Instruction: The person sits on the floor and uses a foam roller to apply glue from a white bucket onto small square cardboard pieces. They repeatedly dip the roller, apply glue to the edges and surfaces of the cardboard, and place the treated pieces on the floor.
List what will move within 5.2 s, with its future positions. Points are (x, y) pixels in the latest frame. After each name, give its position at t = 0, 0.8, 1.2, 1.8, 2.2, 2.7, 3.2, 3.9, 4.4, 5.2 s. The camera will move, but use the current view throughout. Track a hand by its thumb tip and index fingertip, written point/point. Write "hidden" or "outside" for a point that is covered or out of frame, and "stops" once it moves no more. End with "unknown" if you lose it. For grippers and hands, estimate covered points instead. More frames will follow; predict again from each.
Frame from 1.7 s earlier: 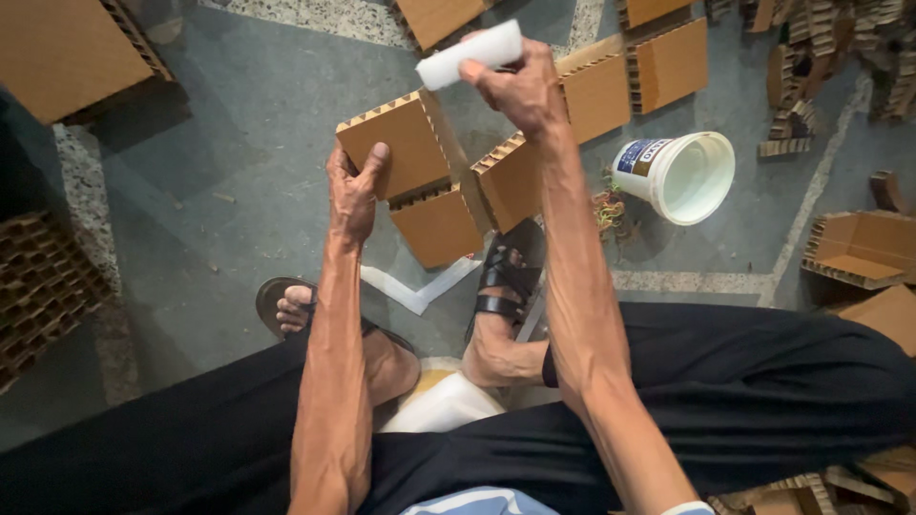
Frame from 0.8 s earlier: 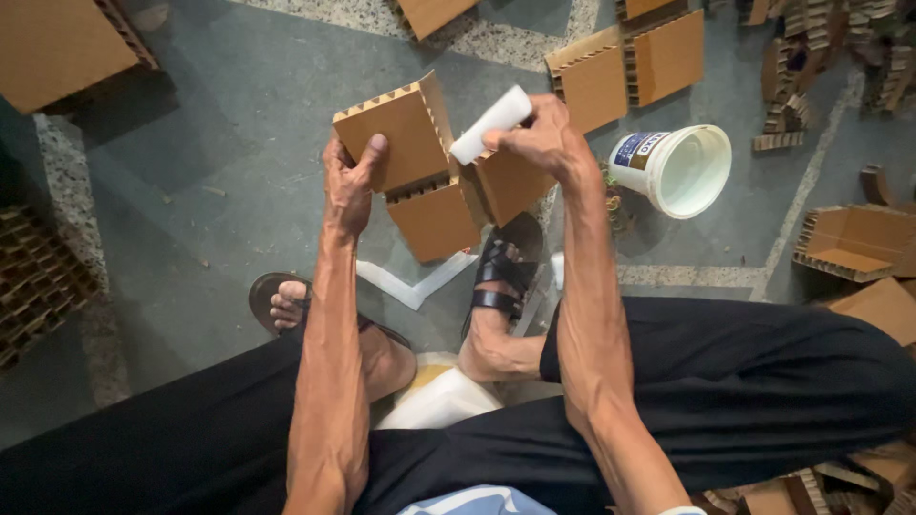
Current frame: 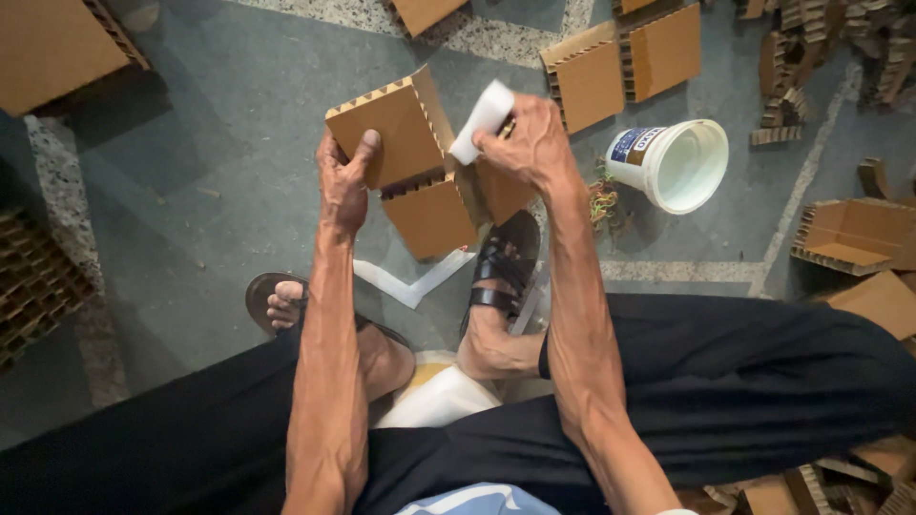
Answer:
white foam roller: (482, 120) (780, 154) (697, 155) (699, 173) (477, 126) (392, 44) (429, 71) (391, 116) (401, 158) (709, 152)
three-panel honeycomb cardboard piece: (424, 164) (339, 96) (341, 82) (320, 92) (346, 96) (335, 113) (342, 114) (321, 91) (317, 81) (317, 111)
left hand: (371, 131)/(368, 112) (223, 116)/(248, 80) (248, 162)/(257, 129) (244, 166)/(249, 135) (295, 162)/(302, 137) (308, 165)/(311, 139) (297, 170)/(300, 142) (261, 168)/(273, 135) (239, 153)/(258, 121) (308, 200)/(275, 216)
right hand: (481, 131)/(486, 123) (766, 151)/(799, 152) (692, 160)/(707, 159) (721, 161)/(708, 170) (486, 141)/(498, 114) (388, 61)/(400, 34) (420, 92)/(429, 70) (385, 134)/(394, 112) (395, 171)/(401, 149) (710, 164)/(723, 166)

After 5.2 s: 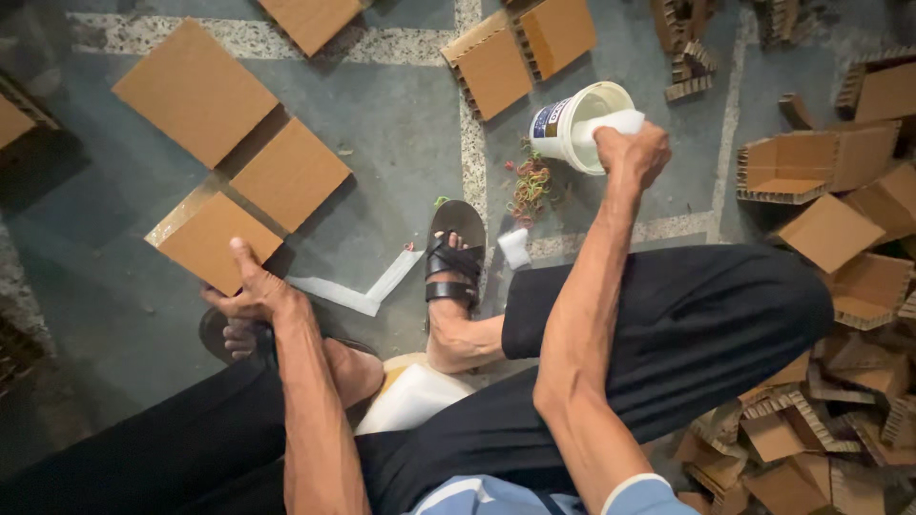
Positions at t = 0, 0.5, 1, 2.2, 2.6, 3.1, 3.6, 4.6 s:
white foam roller: (613, 126) (606, 134) (355, 157) (325, 203) (277, 174) (223, 115) (245, 135) (287, 186)
three-panel honeycomb cardboard piece: (232, 157) (249, 165) (258, 163) (258, 160) (285, 198) (288, 197) (288, 198) (269, 186)
left hand: (239, 244)/(210, 267) (268, 238)/(246, 252) (273, 229)/(256, 244) (274, 220)/(263, 237) (300, 252)/(290, 263) (307, 246)/(299, 263) (306, 247)/(296, 260) (197, 181)/(158, 161)
right hand: (615, 136)/(629, 137) (614, 125)/(621, 138) (355, 171)/(362, 152) (319, 209)/(324, 199) (265, 181)/(272, 159) (206, 124)/(222, 101) (246, 145)/(250, 135) (275, 191)/(276, 168)

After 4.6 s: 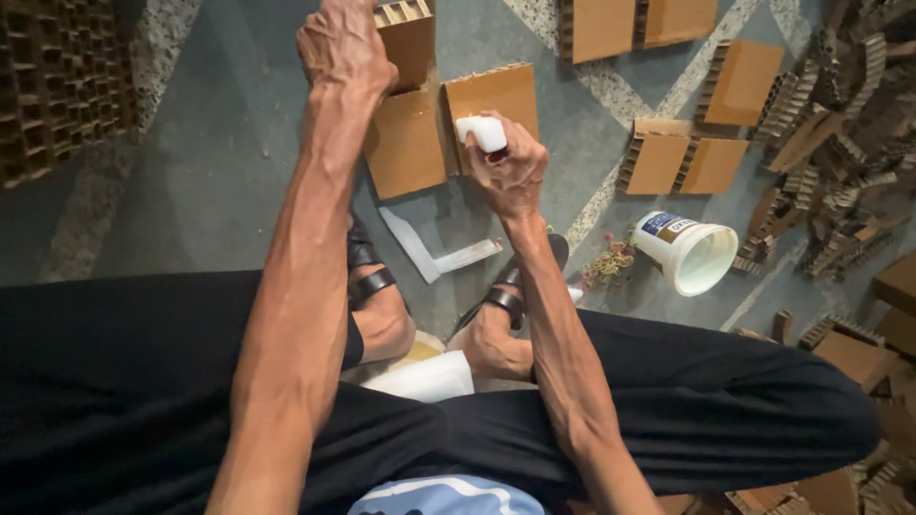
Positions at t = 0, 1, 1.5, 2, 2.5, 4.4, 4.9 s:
white foam roller: (481, 133) (490, 137) (484, 181) (488, 157) (495, 161) (588, 182) (670, 189)
three-panel honeycomb cardboard piece: (429, 114) (433, 120) (437, 114) (443, 115) (444, 116) outside outside
left hand: (377, 63)/(364, 20) (381, 59)/(366, 15) (380, 58)/(365, 17) (381, 57)/(368, 18) (382, 56)/(368, 20) outside (426, 70)/(300, 91)
right hand: (469, 129)/(485, 112) (483, 143)/(487, 133) (474, 189)/(488, 187) (485, 162)/(494, 170) (485, 169)/(505, 171) (575, 181)/(588, 178) (656, 181)/(673, 184)

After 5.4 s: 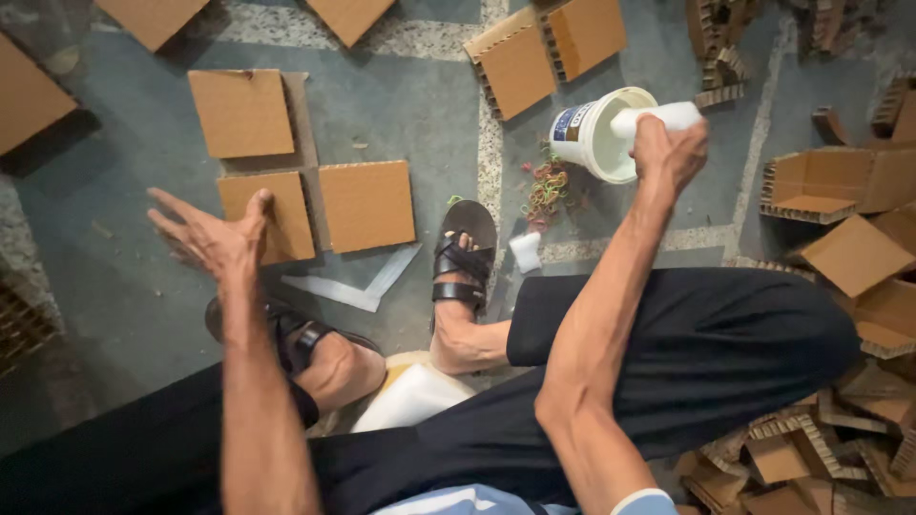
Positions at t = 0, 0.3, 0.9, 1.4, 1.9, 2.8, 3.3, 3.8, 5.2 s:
white foam roller: (655, 120) (631, 124) (600, 147) (394, 162) (383, 173) (364, 129) (367, 109) (553, 109) (387, 162)
three-panel honeycomb cardboard piece: (293, 175) (294, 167) (323, 165) (306, 166) (295, 149) (277, 149) (304, 148) (300, 163) (319, 203)
left hand: (263, 193)/(140, 189) (296, 205)/(214, 205) (265, 184)/(291, 207) (256, 178)/(284, 192) (259, 172)/(276, 187) (238, 175)/(276, 192) (262, 176)/(292, 201) (259, 195)/(265, 203) (277, 193)/(266, 175)
right hand: (650, 112)/(670, 110) (619, 127)/(638, 122) (636, 129)/(629, 139) (394, 169)/(402, 133) (383, 170)/(383, 159) (363, 136)/(365, 117) (365, 116)/(361, 103) (549, 119)/(556, 105) (383, 173)/(391, 150)

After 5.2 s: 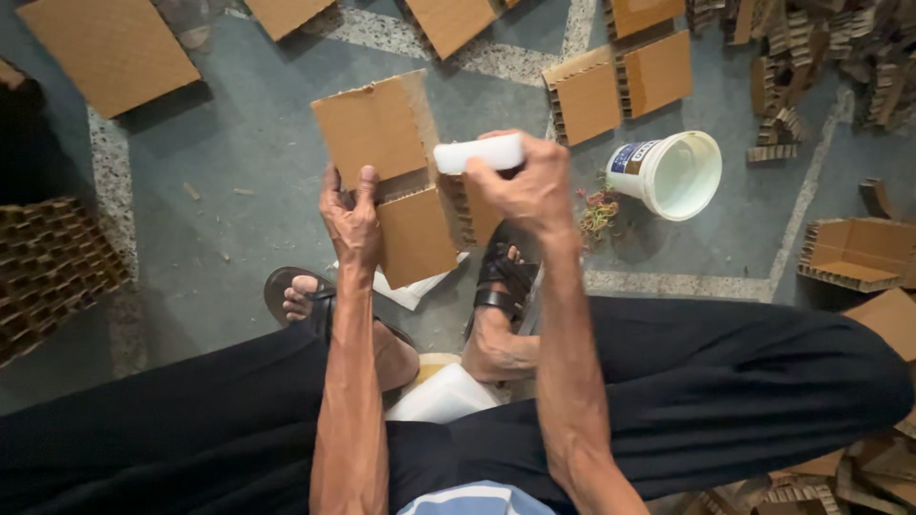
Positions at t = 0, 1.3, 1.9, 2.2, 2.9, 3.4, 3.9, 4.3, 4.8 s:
white foam roller: (479, 153) (475, 162) (489, 99) (474, 109) (656, 143) (702, 157) (710, 167) (580, 147) (434, 92)
three-panel honeycomb cardboard piece: (404, 183) (411, 180) (414, 181) (412, 180) (325, 135) (386, 108) (393, 108) (392, 118) (382, 131)
left hand: (370, 168)/(359, 150) (376, 170)/(365, 143) (376, 172)/(368, 146) (374, 169)/(364, 141) (262, 178)/(279, 145) (361, 193)/(365, 169) (365, 189)/(377, 165) (380, 190)/(385, 167) (386, 192)/(391, 171)
right hand: (474, 162)/(484, 142) (473, 168)/(474, 155) (490, 107)/(492, 98) (477, 121)/(475, 109) (651, 155)/(662, 141) (688, 161)/(715, 162) (723, 160)/(723, 178) (581, 154)/(586, 147) (424, 94)/(431, 87)

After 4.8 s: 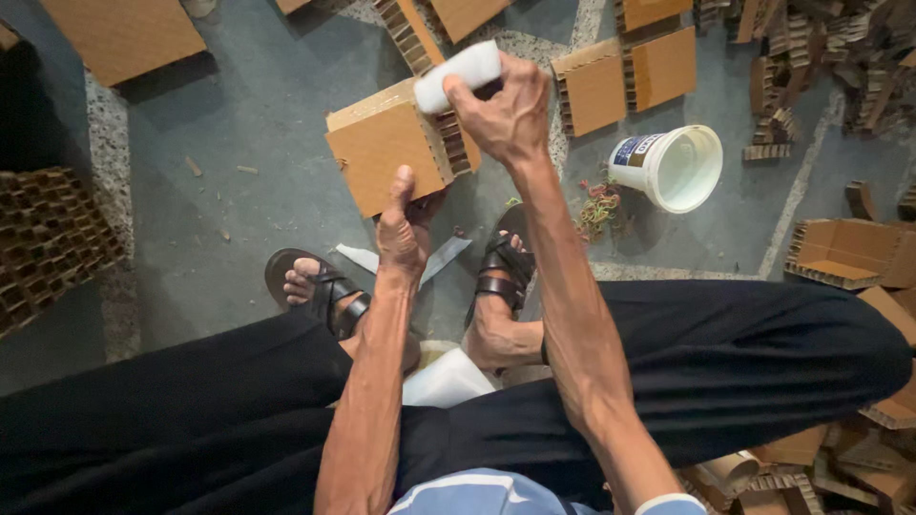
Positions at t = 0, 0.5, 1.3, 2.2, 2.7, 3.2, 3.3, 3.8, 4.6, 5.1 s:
white foam roller: (458, 76) (475, 153) (433, 90) (713, 157) (721, 158) (476, 140) (433, 154) (399, 117) (437, 106) (421, 107)
three-panel honeycomb cardboard piece: (401, 114) (401, 114) (388, 109) (392, 104) (414, 110) (392, 119) (390, 120) (388, 123) (409, 138) (409, 155)
left hand: (404, 176)/(407, 156) (391, 176)/(400, 157) (387, 170)/(388, 151) (382, 180)/(354, 180) (399, 179)/(371, 174) (387, 186)/(357, 192) (384, 185)/(355, 190) (389, 181)/(357, 188) (397, 197)/(368, 203) (400, 210)/(370, 213)
right hand: (449, 77)/(455, 71) (472, 154)/(479, 142) (428, 97)/(434, 93) (708, 155)/(717, 162) (734, 155)/(736, 164) (470, 147)/(478, 140) (426, 159)/(436, 143) (391, 122)/(408, 119) (429, 112)/(439, 94) (412, 112)/(420, 98)

